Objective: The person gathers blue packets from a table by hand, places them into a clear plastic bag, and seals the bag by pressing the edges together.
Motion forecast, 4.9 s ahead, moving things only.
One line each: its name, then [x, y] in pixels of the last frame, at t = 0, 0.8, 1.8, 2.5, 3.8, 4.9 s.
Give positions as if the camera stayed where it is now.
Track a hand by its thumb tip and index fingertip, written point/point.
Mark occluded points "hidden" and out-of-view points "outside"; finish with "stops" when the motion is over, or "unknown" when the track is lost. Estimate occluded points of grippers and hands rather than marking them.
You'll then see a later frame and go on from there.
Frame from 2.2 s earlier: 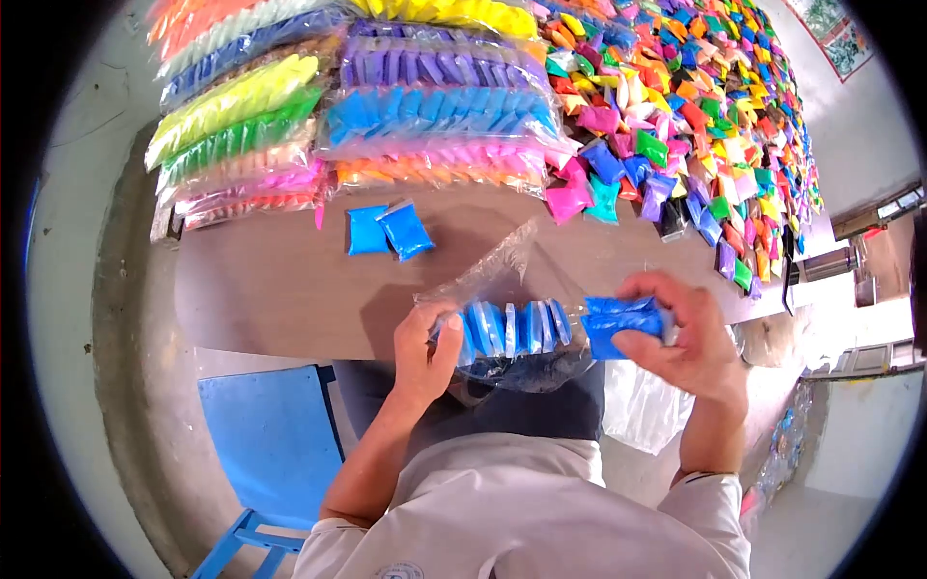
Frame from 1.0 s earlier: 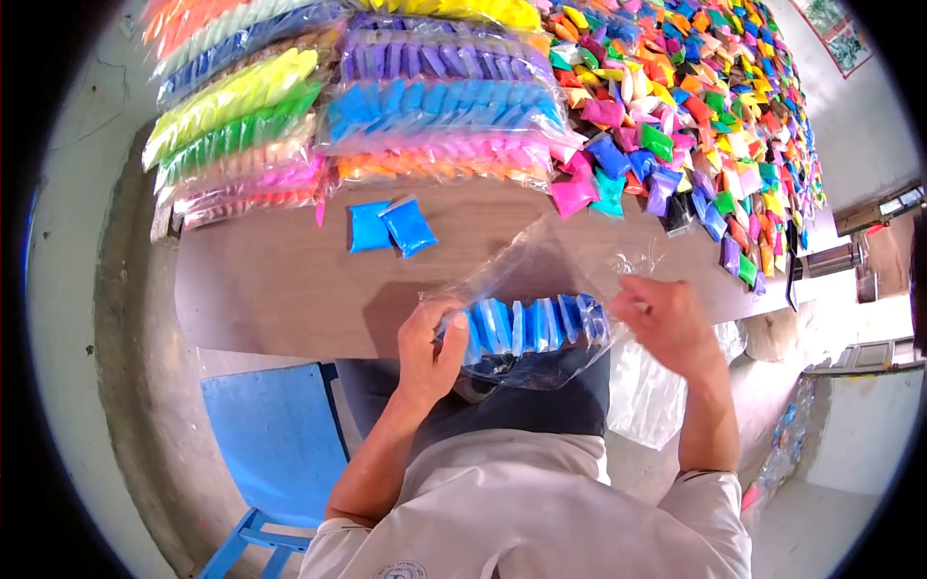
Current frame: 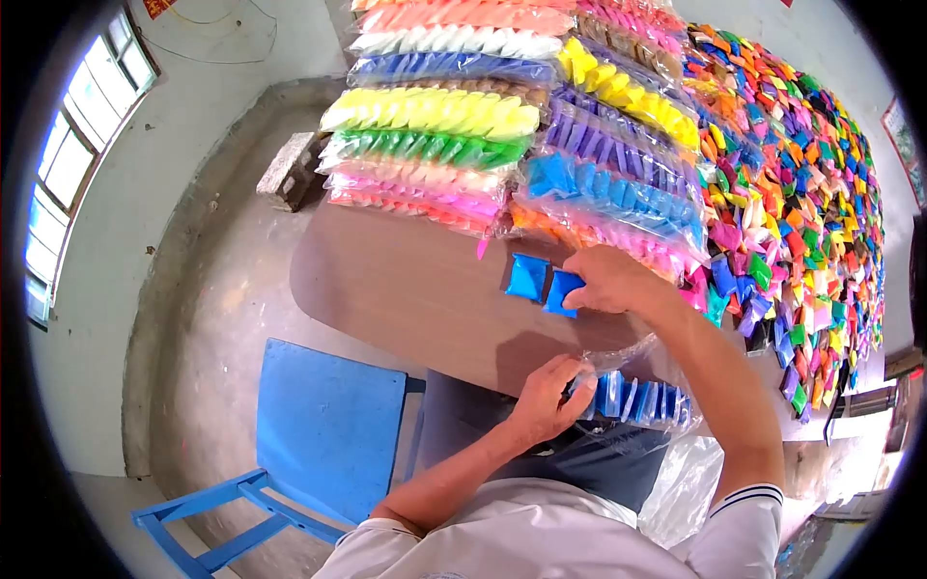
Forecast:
pair of blue packets: [547, 285] [618, 277] [704, 398] [701, 398] [694, 412] [690, 415]
right hand: [571, 303]/[574, 282] [627, 305]/[634, 258] [696, 405]/[716, 381] [701, 402]/[712, 373] [685, 435]/[699, 391] [685, 434]/[694, 389]

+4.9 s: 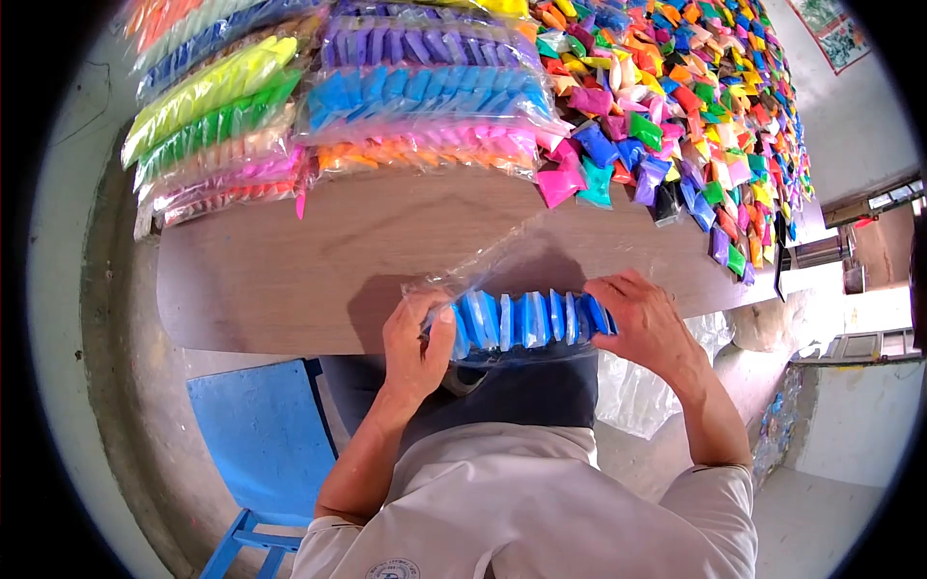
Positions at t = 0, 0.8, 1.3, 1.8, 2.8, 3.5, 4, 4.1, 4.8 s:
clear plastic bag of blue packets: [524, 317] [517, 317] [503, 282] [519, 265] [528, 281] [548, 274] [548, 279] [547, 278] [537, 286]
left hand: [449, 312]/[445, 300] [437, 303]/[443, 300] [395, 242]/[412, 252] [463, 211]/[454, 205] [478, 249]/[471, 242] [493, 263]/[480, 253] [489, 259]/[476, 254] stops
right hand: [599, 338]/[592, 284] [569, 356]/[568, 319] [566, 289]/[559, 272] [561, 266]/[557, 260] [494, 275]/[483, 249] [610, 275]/[612, 249] [597, 265]/[592, 243] [586, 272]/[579, 249] [524, 271]/[511, 240]

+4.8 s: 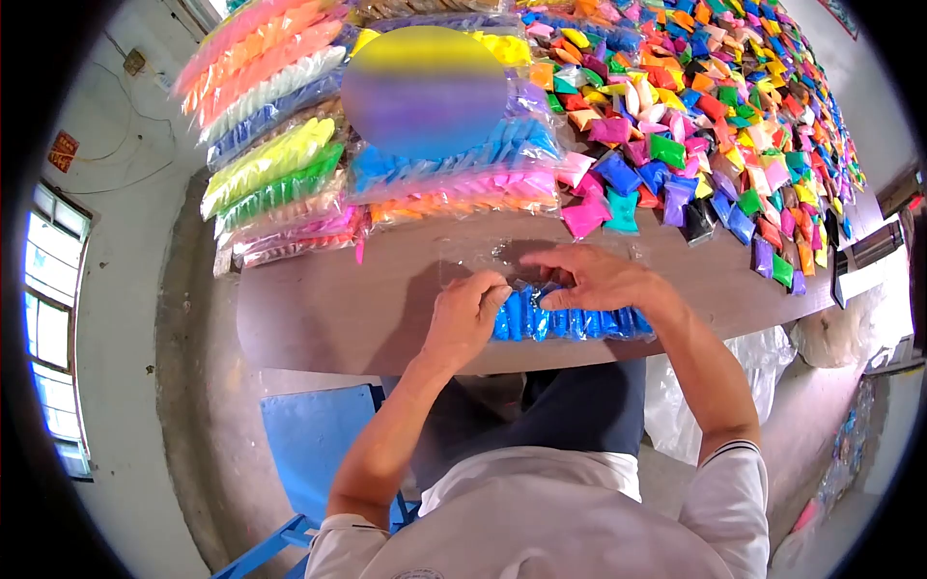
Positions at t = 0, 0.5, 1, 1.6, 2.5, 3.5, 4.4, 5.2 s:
clear plastic bag of blue packets: [558, 314] [564, 308] [564, 309] [561, 308] [553, 318] [534, 323] [543, 326] [555, 319]
left hand: [507, 289]/[499, 287] [506, 289]/[499, 287] [505, 289]/[498, 287] [504, 289]/[497, 287] [506, 294]/[500, 290] [468, 288]/[462, 281] [476, 303]/[473, 298] [506, 306]/[499, 300]
right hand: [543, 302]/[534, 275] [648, 215]/[632, 215] [614, 289]/[612, 257] [602, 313]/[598, 281] [538, 317]/[533, 283] [515, 301]/[504, 289] [513, 306]/[503, 302] [540, 281]/[533, 278]

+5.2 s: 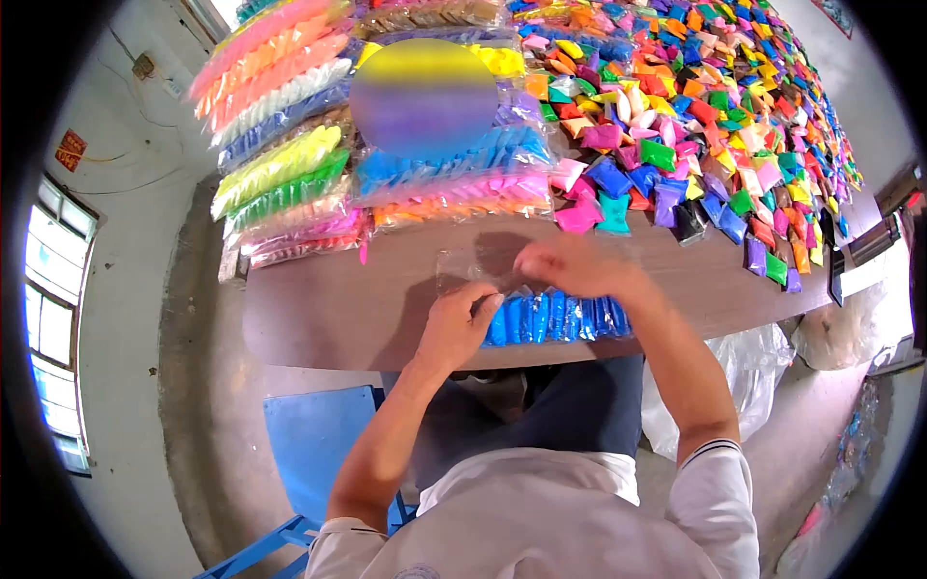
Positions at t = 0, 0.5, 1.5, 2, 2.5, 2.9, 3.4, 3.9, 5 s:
left hand: [501, 302]/[494, 297] [497, 295]/[491, 294] [500, 297]/[494, 297] [501, 298]/[494, 298] [501, 301]/[493, 298] [502, 302]/[494, 299] [502, 303]/[494, 298] [499, 306]/[492, 301] [469, 296]/[460, 303]
right hand: [532, 278]/[526, 276] [610, 288]/[612, 278] [627, 292]/[626, 292] [623, 289]/[617, 287] [544, 264]/[548, 241] [534, 270]/[538, 269] [540, 302]/[535, 288] [538, 312]/[530, 308] [538, 324]/[534, 319]

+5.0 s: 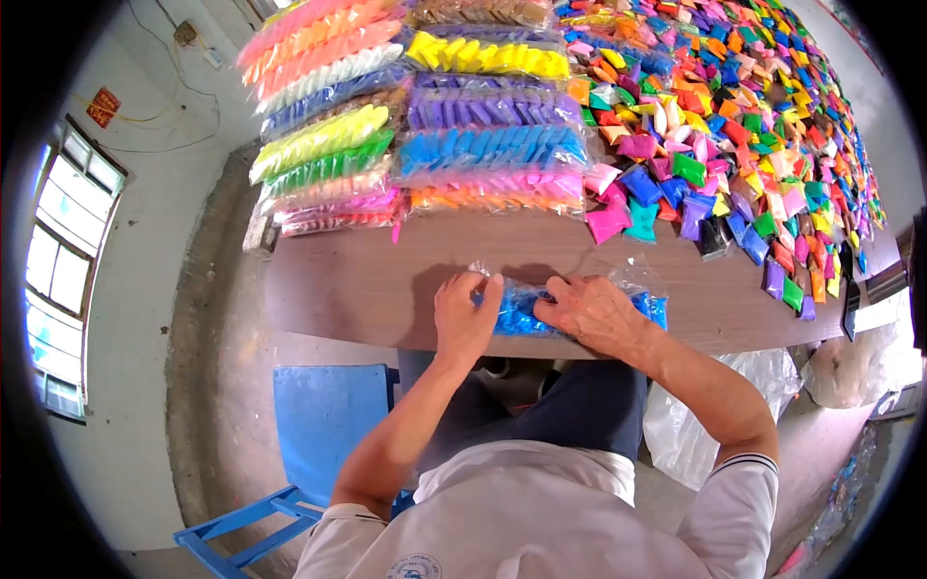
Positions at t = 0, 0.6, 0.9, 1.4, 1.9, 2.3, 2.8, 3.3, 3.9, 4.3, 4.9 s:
left hand: [497, 282]/[487, 288] [486, 298]/[485, 296] [482, 305]/[479, 301] [435, 288]/[436, 290] [534, 297]/[532, 293] [540, 315]/[532, 313] stops
right hand: [560, 317]/[557, 312] [569, 310]/[564, 301] [569, 305]/[557, 291] [570, 309]/[526, 293] [570, 311]/[548, 297] [655, 254]/[656, 230] [647, 301]/[640, 257] [650, 288]/[642, 273] [688, 289]/[686, 293] [664, 290]/[664, 309] [663, 301]/[664, 306]

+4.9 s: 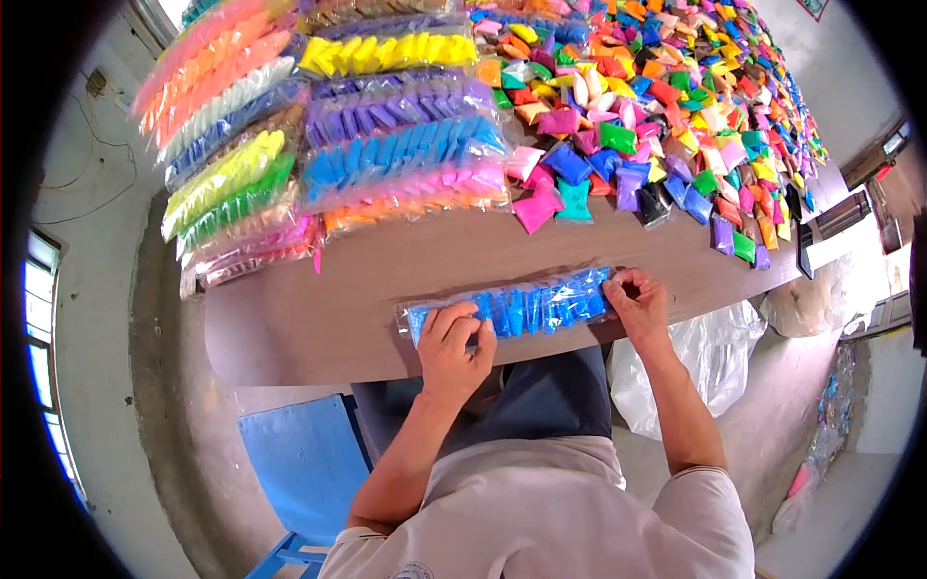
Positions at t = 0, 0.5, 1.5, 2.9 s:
clear plastic bag of blue packets: [510, 308] [507, 311] [506, 317] [382, 72]
left hand: [485, 325]/[477, 328] [481, 332]/[474, 335] [322, 305]/[323, 308] [348, 300]/[344, 301]
right hand: [610, 282]/[612, 287] [574, 329]/[579, 303] [530, 336]/[520, 314] [381, 42]/[387, 32]

